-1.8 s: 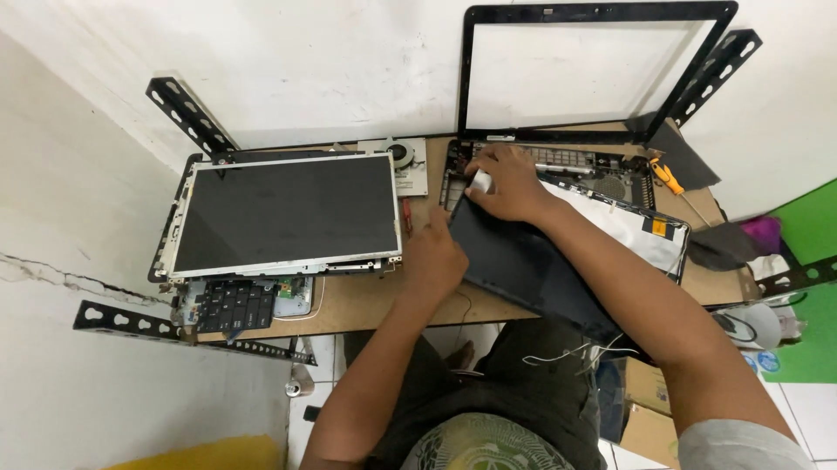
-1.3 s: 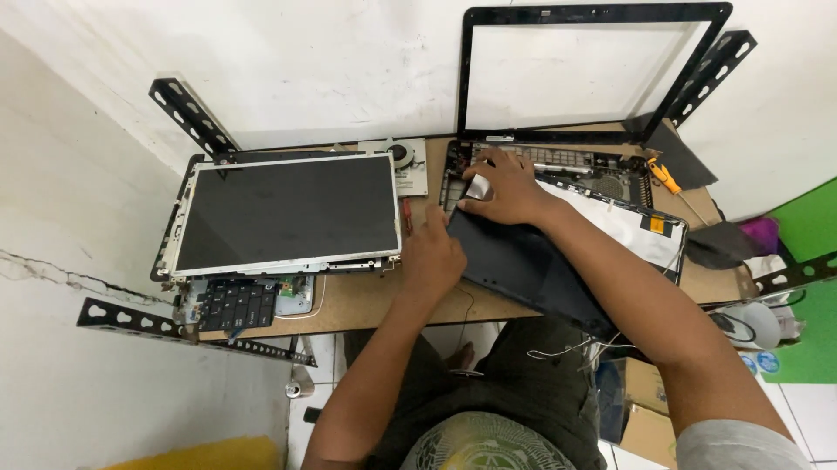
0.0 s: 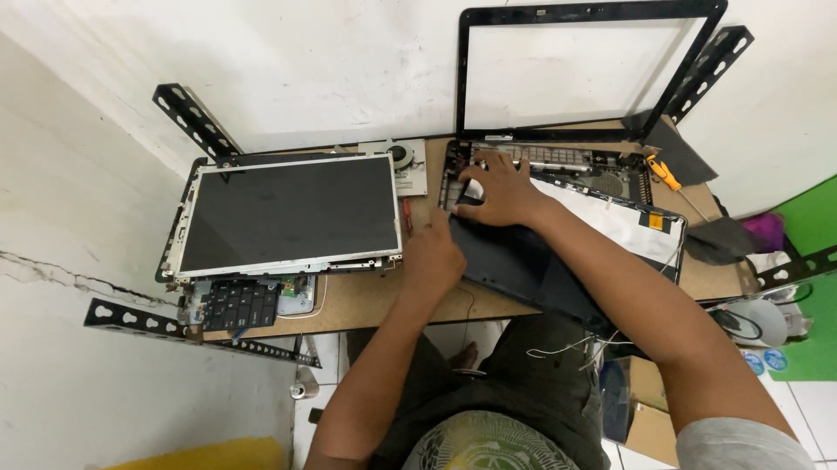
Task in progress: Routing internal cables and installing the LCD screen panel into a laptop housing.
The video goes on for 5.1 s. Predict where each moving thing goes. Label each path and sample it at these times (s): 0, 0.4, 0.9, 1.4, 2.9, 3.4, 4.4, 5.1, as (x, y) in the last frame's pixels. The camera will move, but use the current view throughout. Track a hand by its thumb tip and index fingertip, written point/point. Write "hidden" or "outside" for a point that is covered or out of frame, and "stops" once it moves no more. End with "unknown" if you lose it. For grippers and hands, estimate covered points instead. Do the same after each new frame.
black laptop lid cover with silver foil strip: (564, 248) (564, 248) (566, 241) (565, 246) (565, 253) (551, 227) (557, 202) (557, 198)
thin black cable: (452, 215) (462, 223) (457, 288) (469, 284) (514, 292) (522, 278) (491, 242) (490, 245)
left hand: (448, 243)/(443, 227) (450, 245)/(445, 228) (447, 240)/(445, 228) (443, 241)/(443, 230) (462, 285)/(452, 259) (468, 286)/(451, 270) (470, 262)/(462, 233) (477, 263)/(451, 221)
right hand: (452, 211)/(462, 184) (470, 224)/(473, 216) (453, 290)/(475, 279) (469, 283)/(471, 286) (536, 312)/(523, 287) (551, 289)/(528, 278) (495, 235)/(494, 238) (493, 241)/(493, 244)

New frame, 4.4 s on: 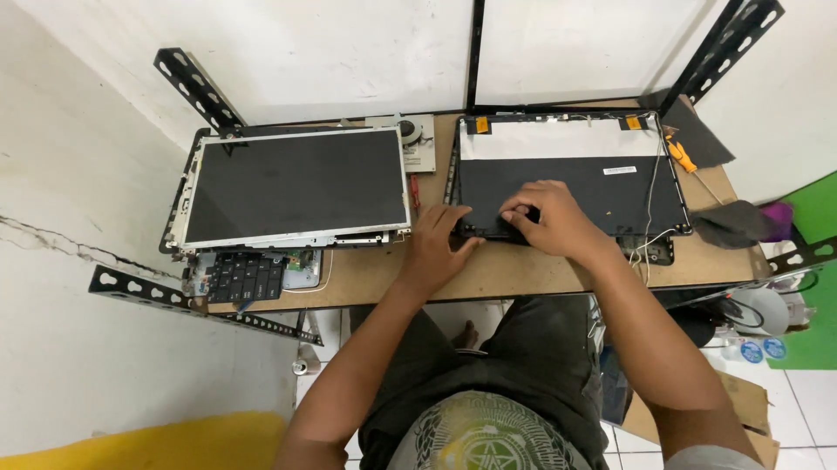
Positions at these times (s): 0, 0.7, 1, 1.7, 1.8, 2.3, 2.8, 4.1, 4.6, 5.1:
thin black cable: (501, 219) (500, 222) (498, 222) (498, 226) (498, 227) (497, 227) (496, 227) (488, 231) (482, 227) (480, 226)
left hand: (479, 239)/(471, 210) (486, 240)/(460, 196) (485, 238)/(463, 200) (482, 238)/(467, 222) (479, 238)/(468, 225) (479, 237)/(467, 217) (479, 238)/(465, 226) (474, 239)/(463, 223) (477, 241)/(464, 224) (475, 240)/(462, 229)
right hand: (505, 212)/(504, 215) (503, 218)/(503, 221) (502, 219)/(503, 222) (504, 222)/(505, 225) (505, 222)/(504, 225) (505, 222)/(503, 226) (503, 222)/(502, 226) (494, 226)/(491, 226) (487, 218)/(485, 224) (482, 216)/(484, 224)

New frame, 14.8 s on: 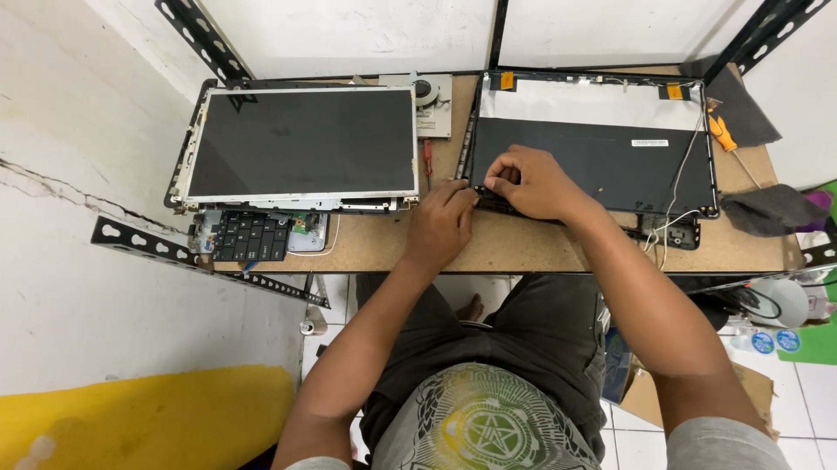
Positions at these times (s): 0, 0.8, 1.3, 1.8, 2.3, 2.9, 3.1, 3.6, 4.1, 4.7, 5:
left hand: (473, 200)/(477, 196) (458, 209)/(472, 195) (454, 211)/(470, 190) (458, 210)/(471, 193) (462, 214)/(473, 200) stops
right hand: (488, 178)/(488, 183) (487, 182)/(489, 189) (490, 181)/(490, 187) (491, 177)/(491, 181) (473, 185)/(484, 179) stops

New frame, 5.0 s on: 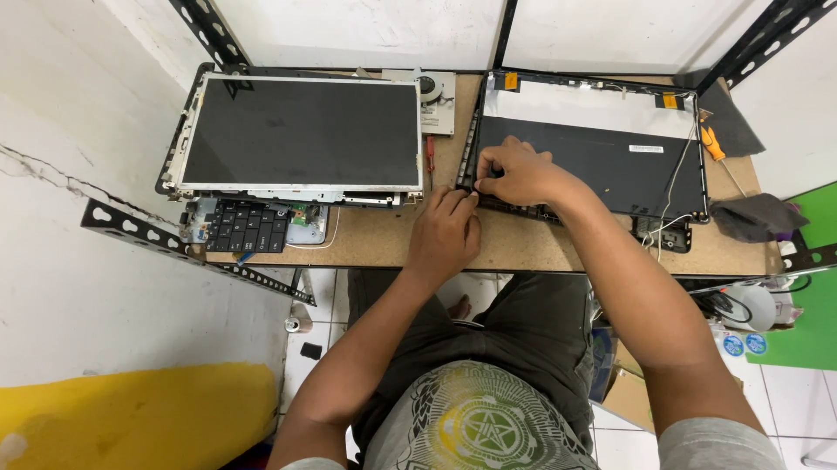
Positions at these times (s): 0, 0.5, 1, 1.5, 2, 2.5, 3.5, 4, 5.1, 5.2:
black laptop lid cover with silver foil strip: (591, 146) (593, 146) (590, 147) (590, 144) (591, 145) (592, 146) (597, 143) (597, 138) (610, 132) (610, 130)
thin black cable: (477, 188) (478, 189) (474, 191) (479, 188) (479, 188) (468, 187) (510, 182) (536, 182) (561, 184) (561, 184)
left hand: (470, 213)/(478, 198) (473, 213)/(479, 200) (472, 213)/(478, 200) (472, 213)/(479, 197) (473, 214)/(480, 198) (471, 214)/(475, 209) (477, 210)/(482, 186) (480, 211)/(490, 186) (538, 183)/(534, 185) (538, 180)/(537, 185)
right hand: (480, 183)/(488, 186) (481, 184)/(486, 187) (478, 183)/(489, 188) (479, 179)/(480, 183) (477, 182)/(483, 189) (474, 184)/(484, 188) (521, 176)/(515, 173) (553, 182)/(547, 181) (580, 181)/(569, 179) (579, 180)/(568, 180)

